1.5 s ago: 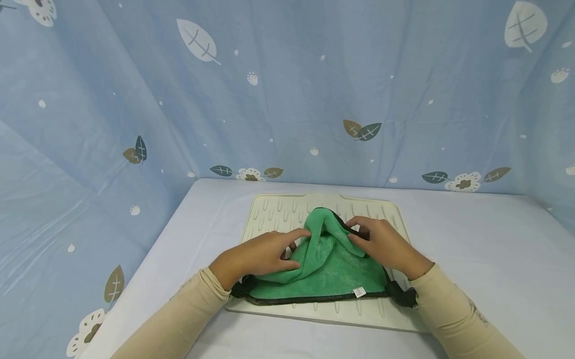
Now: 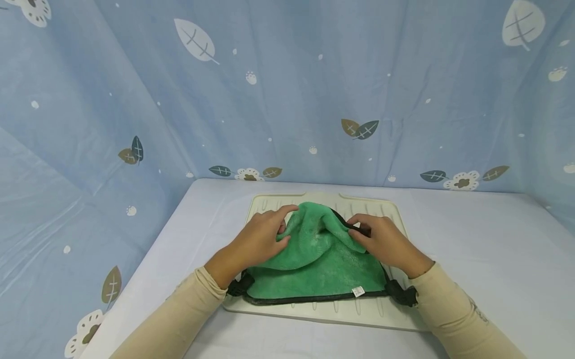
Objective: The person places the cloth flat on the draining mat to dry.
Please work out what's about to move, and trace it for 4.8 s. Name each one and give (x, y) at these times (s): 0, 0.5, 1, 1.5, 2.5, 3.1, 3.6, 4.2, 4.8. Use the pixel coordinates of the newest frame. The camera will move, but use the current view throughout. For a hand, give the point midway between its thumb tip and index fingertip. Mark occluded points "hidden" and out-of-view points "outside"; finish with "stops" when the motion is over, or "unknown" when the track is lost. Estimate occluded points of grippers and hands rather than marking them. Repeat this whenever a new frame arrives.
left hand: (292, 225) (290, 235) (286, 239) (282, 247) (275, 224) (277, 229) (272, 233) stops
right hand: (346, 233) (345, 235) (345, 237) (344, 246) (356, 220) (352, 228) (361, 226) (363, 218) (362, 218)

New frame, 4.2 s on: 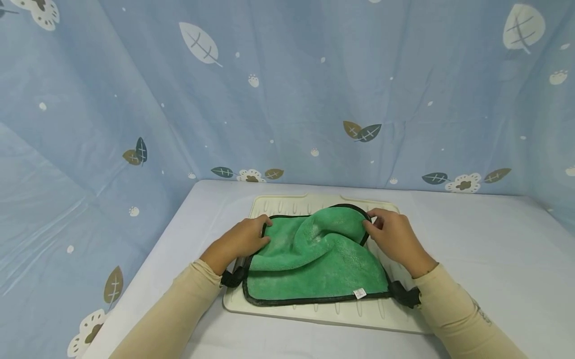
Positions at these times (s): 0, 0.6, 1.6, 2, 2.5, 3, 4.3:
green cloth with black trim: (316, 255) (316, 255) (316, 254) (316, 253) (316, 248) (316, 243) (312, 247)
left hand: (269, 233) (272, 233) (270, 227) (275, 219) (274, 213) (272, 210) (289, 233)
right hand: (365, 220) (363, 220) (365, 217) (367, 215) (368, 209) (365, 210) (346, 269)

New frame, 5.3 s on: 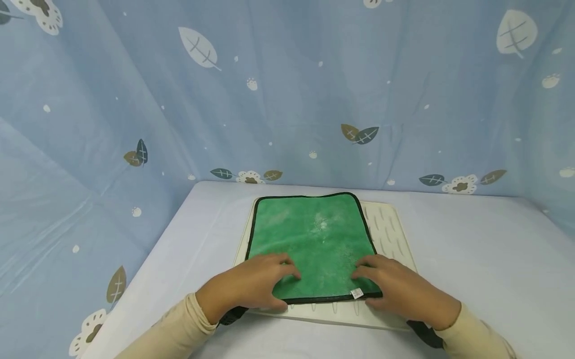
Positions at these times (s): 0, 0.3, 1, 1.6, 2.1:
left hand: (293, 298) (290, 301) (281, 303) (273, 304) (273, 308)
right hand: (358, 296) (362, 293) (364, 300) (365, 310) (366, 313)

